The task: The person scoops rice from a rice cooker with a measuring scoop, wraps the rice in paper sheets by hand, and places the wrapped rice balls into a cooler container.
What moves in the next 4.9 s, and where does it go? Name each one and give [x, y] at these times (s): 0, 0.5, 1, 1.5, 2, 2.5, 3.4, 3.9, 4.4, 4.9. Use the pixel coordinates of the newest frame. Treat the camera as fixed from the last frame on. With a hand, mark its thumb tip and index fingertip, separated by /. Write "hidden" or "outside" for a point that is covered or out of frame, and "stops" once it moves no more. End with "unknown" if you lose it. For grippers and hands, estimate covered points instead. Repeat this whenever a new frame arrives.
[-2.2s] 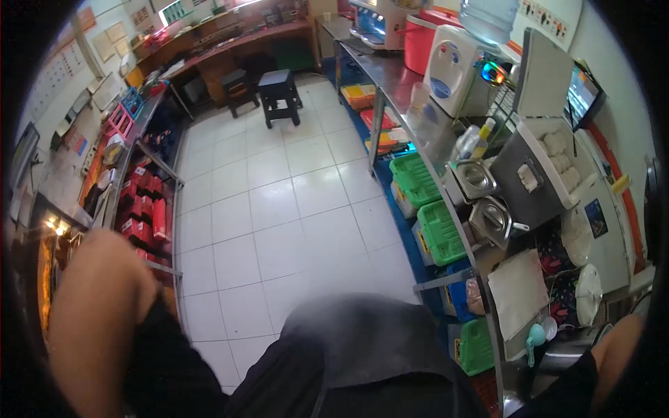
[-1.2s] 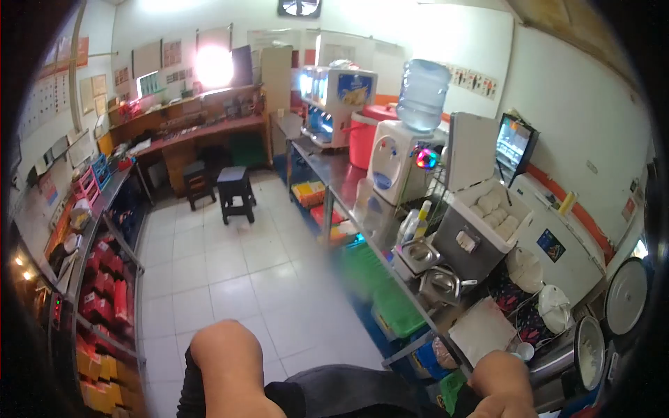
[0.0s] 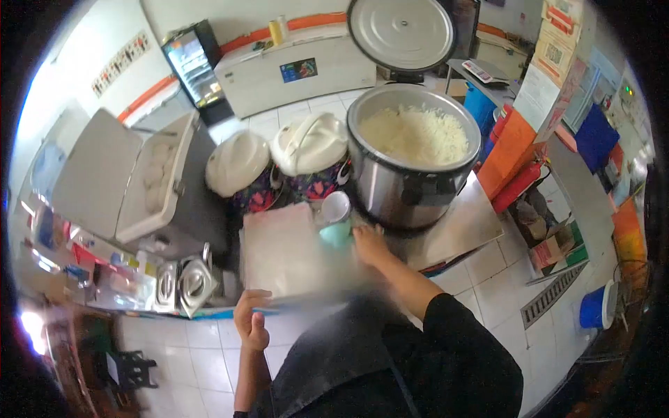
teal measuring scoop: [336, 234] [435, 164] [404, 112] [376, 135] [390, 173] [424, 150] [292, 238] [276, 261] [269, 254] [328, 203]
portion of white rice: hidden hidden hidden hidden [393, 172] [419, 147] [280, 240] [278, 245] [275, 249] [274, 253]
left hand: [259, 313]/[267, 304] [324, 210]/[324, 213] [373, 86]/[374, 85] [368, 89]/[371, 85] [357, 101]/[357, 91] [297, 170]/[297, 163] [272, 284]/[256, 254] [272, 283]/[252, 253] [272, 282]/[252, 252] [278, 296]/[278, 282]
right hand: [359, 239]/[356, 231] [446, 172]/[453, 159] [424, 115]/[423, 108] [399, 127]/[387, 121] [414, 161]/[400, 155] [441, 146]/[436, 151] [305, 241]/[295, 220] [274, 265]/[264, 251] [265, 261]/[265, 239] [325, 213]/[326, 200]

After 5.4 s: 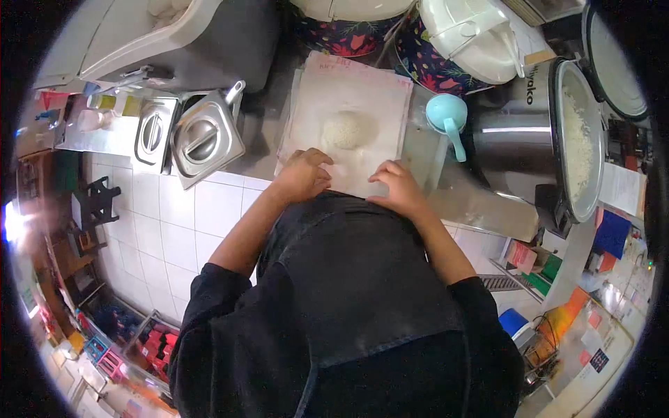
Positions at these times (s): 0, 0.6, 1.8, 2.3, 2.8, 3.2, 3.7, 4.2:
white wrapping paper sheet: [347, 131] [346, 131] [345, 141] [338, 129] [343, 150] [341, 144] stops
portion of white rice: [345, 132] [345, 132] [355, 145] [351, 146] [348, 146] [345, 146] stops
left hand: [327, 184]/[327, 179] [329, 188]/[327, 185] [302, 138]/[302, 133] [335, 171]/[351, 153] [330, 156]/[336, 147] [321, 163]/[321, 159] [324, 148]/[319, 142] [315, 159]/[313, 154]
right hand: [373, 195]/[376, 179] [366, 193]/[371, 179] [386, 140]/[388, 137] [358, 113]/[357, 108] [362, 157]/[363, 154] [369, 145]/[371, 137] [367, 159]/[365, 154] [366, 144]/[366, 142]

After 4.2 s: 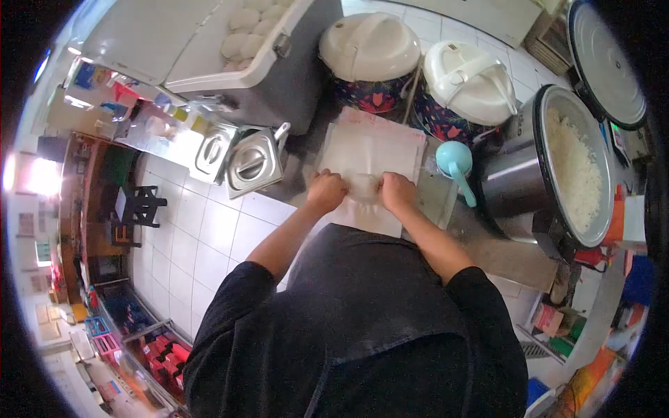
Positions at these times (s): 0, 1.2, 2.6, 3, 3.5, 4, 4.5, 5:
teal measuring scoop: [454, 159] [454, 159] hidden hidden [455, 160] [459, 167] [592, 210] [570, 135]
white wrapping paper sheet: [362, 187] [304, 199] [226, 36] [232, 35] [232, 35] [232, 35] hidden hidden
left hand: [340, 195]/[339, 192] [275, 243]/[270, 225] [188, 73]/[185, 70] [191, 73]/[188, 69] [121, 135]/[128, 125] [183, 274]/[187, 247] [488, 166]/[471, 143] [591, 147]/[578, 119]
right hand: [383, 186]/[384, 185] [300, 188]/[288, 160] [224, 47]/[224, 25] [210, 37]/[223, 14] [441, 155]/[454, 137] [447, 187]/[460, 178] [582, 224]/[610, 209] [595, 153]/[597, 133]

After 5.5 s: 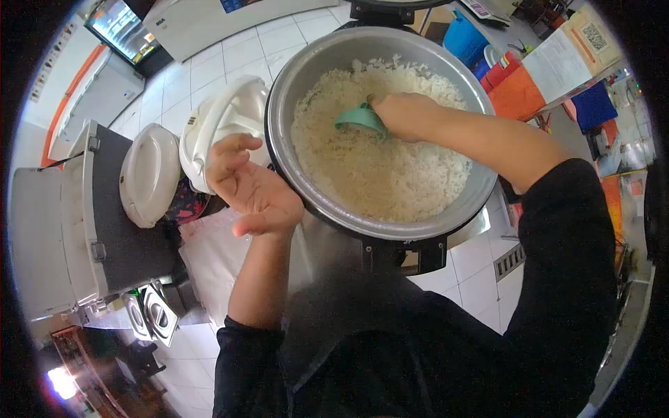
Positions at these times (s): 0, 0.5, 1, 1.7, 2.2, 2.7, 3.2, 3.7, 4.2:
teal measuring scoop: [362, 121] [354, 188] [397, 170] [224, 288] [212, 282] [212, 278] [246, 227] [249, 264] [261, 276]
portion of white rice: hidden [348, 195] [383, 166] [237, 278] [232, 274] [228, 271] stops
left hand: [236, 247]/[238, 155] [239, 236]/[246, 145] [236, 233]/[244, 154] [228, 307]/[209, 279] [226, 306]/[203, 276] [229, 305]/[204, 276] [236, 321]/[230, 307] [240, 321]/[238, 310] [241, 319]/[238, 310]
right hand: [395, 124]/[383, 112] [396, 190]/[382, 174] [447, 193]/[424, 182] [244, 301]/[227, 278] [219, 289]/[207, 272] [218, 288]/[208, 265] [247, 235]/[250, 223] [253, 290]/[246, 279] [261, 287]/[255, 279]

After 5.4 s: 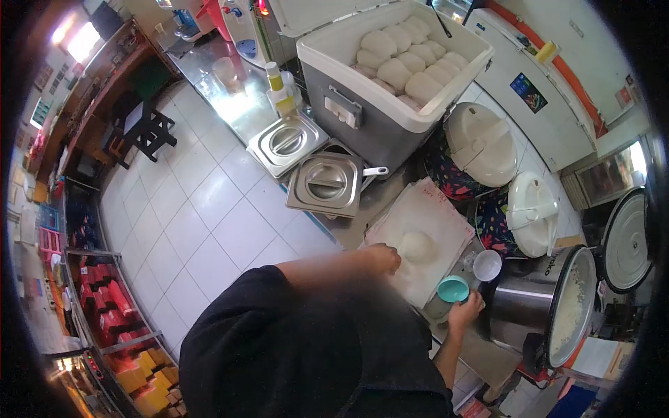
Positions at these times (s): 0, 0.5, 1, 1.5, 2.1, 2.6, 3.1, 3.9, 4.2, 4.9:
teal measuring scoop: [453, 289] [462, 278] stops
white wrapping paper sheet: [416, 246] [415, 246] [416, 241] [418, 241] [417, 238] [424, 241] [419, 248] [410, 250] [405, 238] [407, 258]
left hand: [382, 280]/[386, 275] [383, 281]/[387, 275] [388, 277]/[390, 272] [384, 250]/[382, 246] [415, 231]/[415, 219] [420, 244]/[416, 238] [401, 248]/[400, 245] [392, 243]/[394, 238] [406, 276]/[417, 271] [409, 270]/[423, 262]
right hand: [462, 301]/[472, 291] [460, 301]/[465, 300] [410, 303]/[421, 291] [435, 282]/[436, 284] [442, 253]/[445, 253] [447, 254]/[452, 246] [436, 274]/[436, 272] [439, 257]/[440, 253] [432, 230]/[432, 224] [426, 268]/[426, 269]

